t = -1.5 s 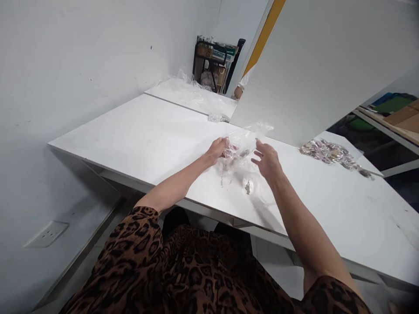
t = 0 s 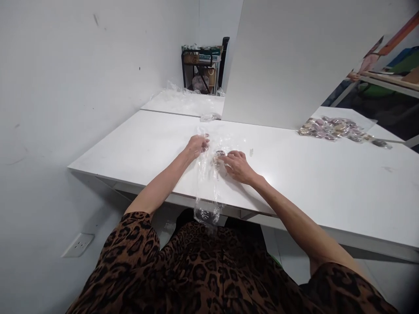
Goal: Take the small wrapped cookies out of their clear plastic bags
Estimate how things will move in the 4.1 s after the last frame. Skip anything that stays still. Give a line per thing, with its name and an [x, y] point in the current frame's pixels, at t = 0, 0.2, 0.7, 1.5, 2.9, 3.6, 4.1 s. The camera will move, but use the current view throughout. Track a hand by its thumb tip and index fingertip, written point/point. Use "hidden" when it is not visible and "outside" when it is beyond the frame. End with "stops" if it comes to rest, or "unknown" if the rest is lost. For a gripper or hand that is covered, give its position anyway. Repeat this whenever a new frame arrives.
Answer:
clear plastic bag: [212, 174] [210, 171] [229, 133] [235, 136] hidden [180, 99] [180, 99]
wrapped brown cookie: hidden [222, 149] [222, 149] [222, 149] [222, 149] [231, 153] [252, 156]
wrapped yellow cookie: [219, 158] [243, 162] [243, 162] [243, 162] [243, 162] [246, 164] [261, 158]
left hand: [210, 143]/[209, 135] [209, 129]/[213, 118] [244, 80]/[262, 62] [244, 75]/[266, 47] unknown
right hand: [228, 166]/[217, 159] [239, 174]/[230, 172] [260, 161]/[257, 158] [239, 140]/[242, 123] [269, 174]/[266, 173] [242, 167]/[244, 160] [255, 158]/[258, 158]

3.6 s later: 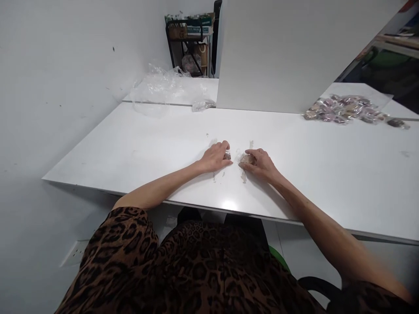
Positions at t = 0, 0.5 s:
wrapped brown cookie: [227, 155] [252, 163]
wrapped yellow cookie: [245, 160] [263, 159]
left hand: [231, 162]/[228, 152] [252, 161]/[252, 149]
right hand: [241, 164]/[243, 155] [256, 159]/[259, 156]

